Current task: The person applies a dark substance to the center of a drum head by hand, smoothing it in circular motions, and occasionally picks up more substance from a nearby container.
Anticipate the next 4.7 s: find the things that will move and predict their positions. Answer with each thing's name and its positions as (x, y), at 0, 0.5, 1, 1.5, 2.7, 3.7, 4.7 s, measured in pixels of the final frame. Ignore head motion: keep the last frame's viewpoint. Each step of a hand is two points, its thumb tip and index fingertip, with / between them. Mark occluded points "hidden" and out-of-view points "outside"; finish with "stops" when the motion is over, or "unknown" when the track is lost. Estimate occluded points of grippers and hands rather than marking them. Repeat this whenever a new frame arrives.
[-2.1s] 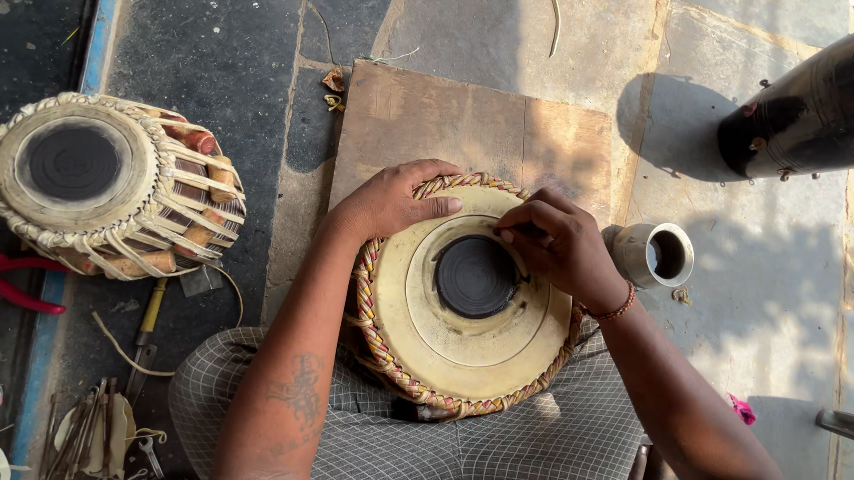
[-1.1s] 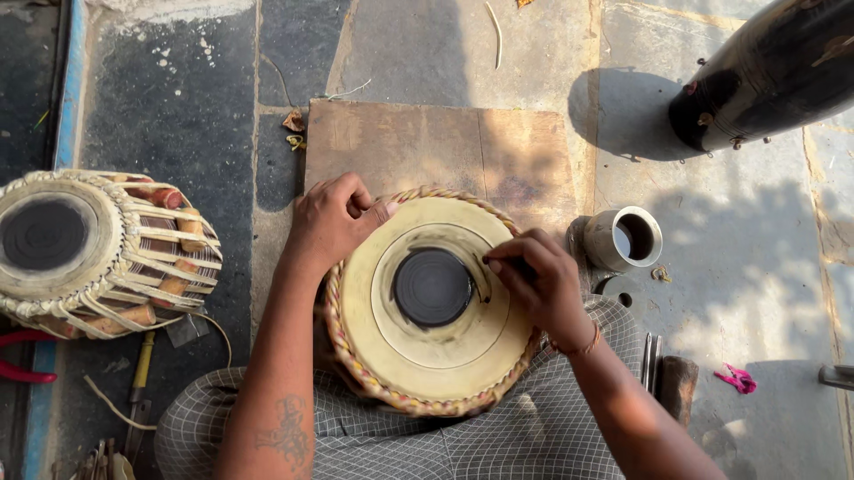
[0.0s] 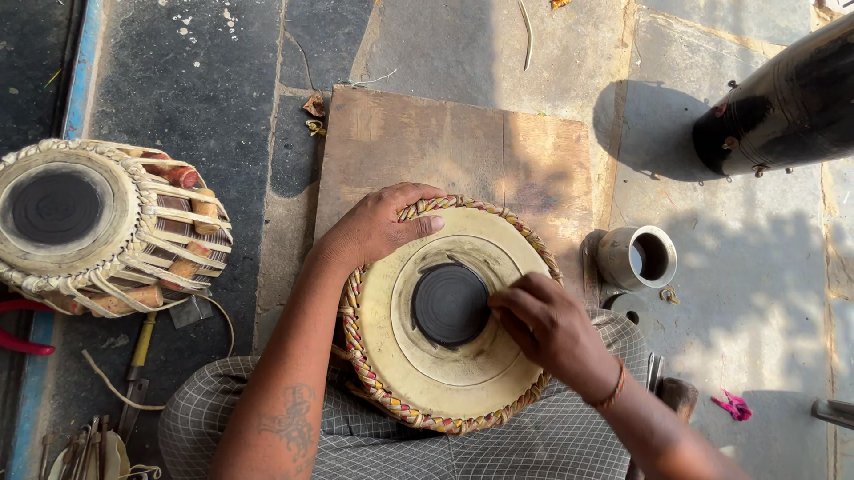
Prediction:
left hand: (442, 225)/(441, 198) (419, 227)/(388, 222) (442, 213)/(437, 194) (444, 218)/(439, 200) (439, 220)/(426, 204) (440, 224)/(435, 197) (434, 228)/(430, 198)
right hand: (493, 318)/(491, 306) (511, 282)/(512, 270) (449, 271)/(439, 257) (493, 313)/(489, 298) (491, 350)/(490, 335) (477, 286)/(467, 270) (476, 288)/(465, 273)

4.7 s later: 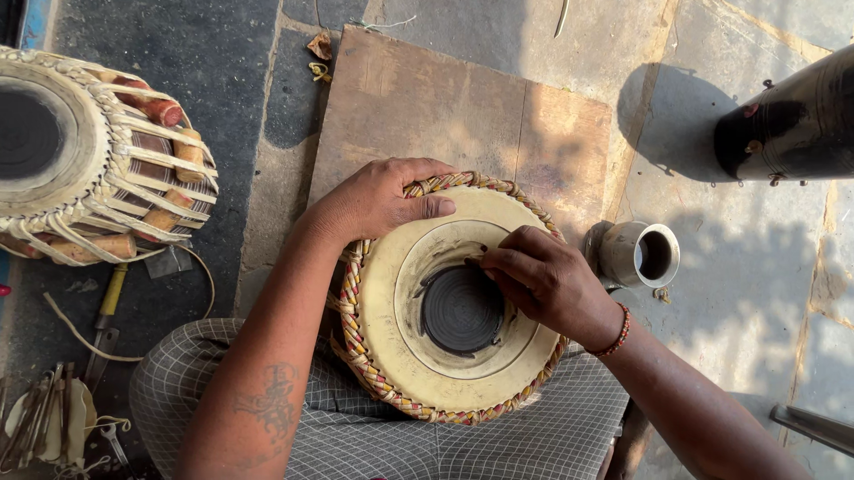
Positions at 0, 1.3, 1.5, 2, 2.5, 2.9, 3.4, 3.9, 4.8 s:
left hand: (453, 211)/(448, 174) (459, 229)/(458, 169) (459, 230)/(458, 168) (467, 223)/(434, 169) (470, 221)/(468, 166) (466, 222)/(462, 166) (465, 218)/(454, 171) (474, 220)/(470, 161) (463, 228)/(449, 169)
right hand: (491, 281)/(482, 264) (504, 286)/(498, 270) (514, 298)/(510, 282) (535, 333)/(540, 324) (521, 271)/(521, 259) (520, 287)/(516, 271) (527, 339)/(532, 330) (536, 268)/(540, 256) (527, 277)/(524, 259)

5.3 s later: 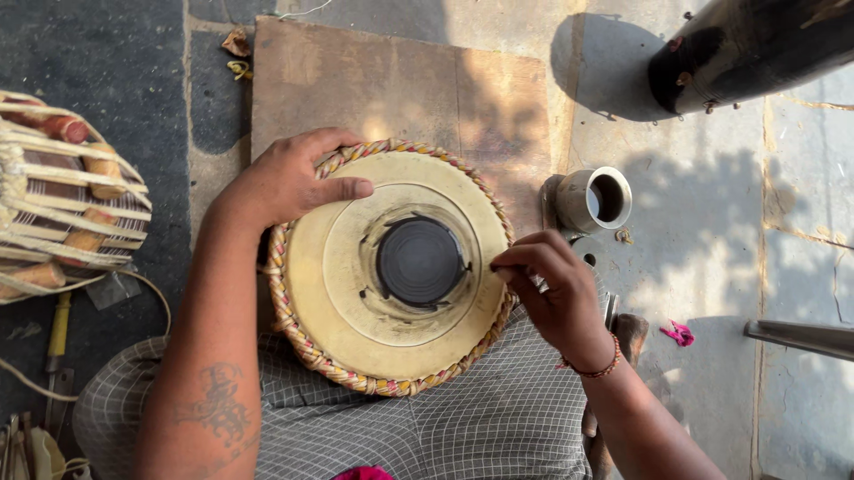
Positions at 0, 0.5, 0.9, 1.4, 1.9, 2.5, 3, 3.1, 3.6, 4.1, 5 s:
tabla drum with multicolored braided rim: (392, 267) (387, 260) (394, 252) (399, 250) (392, 259) stops
left hand: (373, 192)/(358, 140) (363, 183)/(345, 141) (371, 175)/(342, 144) (364, 145)/(329, 146) (366, 168)/(361, 128) (368, 176)/(363, 136) (366, 174)/(364, 134) (366, 174)/(364, 133) (366, 175)/(364, 133) (371, 171)/(357, 137) (365, 169)/(362, 134)
right hand: (511, 267)/(510, 256) (615, 191)/(612, 185) (607, 182)/(605, 183) (638, 186)/(641, 185) (552, 165)/(549, 152) (403, 205)/(392, 193) (427, 211)/(412, 198) (432, 211)/(420, 199) (449, 222)/(441, 208) (460, 287)/(457, 276) (419, 202)/(409, 189)

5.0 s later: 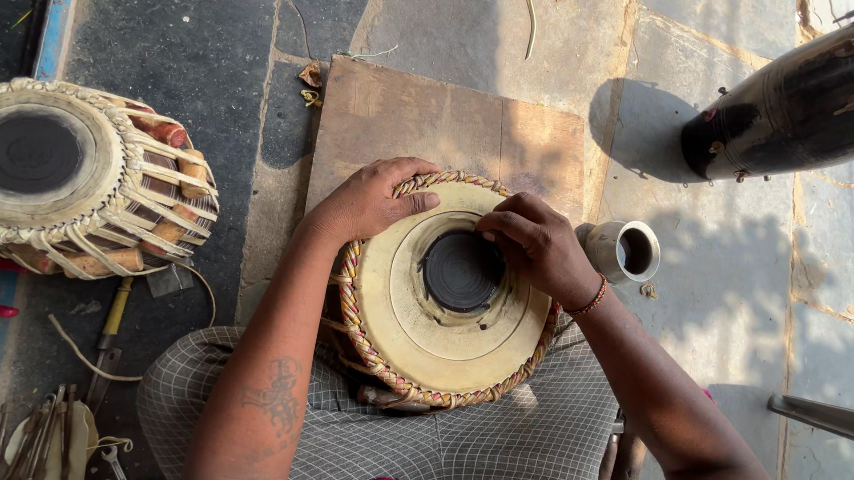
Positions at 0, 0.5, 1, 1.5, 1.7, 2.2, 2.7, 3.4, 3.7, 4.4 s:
left hand: (440, 203)/(435, 171) (442, 200)/(430, 172) (386, 139)/(359, 190) (349, 131)/(337, 166) (387, 142)/(383, 168) (439, 186)/(443, 167) (436, 178)/(436, 168) (435, 166)/(417, 168) (417, 159)/(377, 176) (440, 175)/(424, 160)
right hand: (487, 238)/(481, 226) (508, 281)/(506, 269) (529, 262)/(531, 255) (525, 262)/(528, 255) (518, 252)/(520, 244) (482, 238)/(479, 226) (491, 254)/(487, 240) (490, 318)/(492, 307) (516, 271)/(519, 262) (499, 277)/(494, 265)

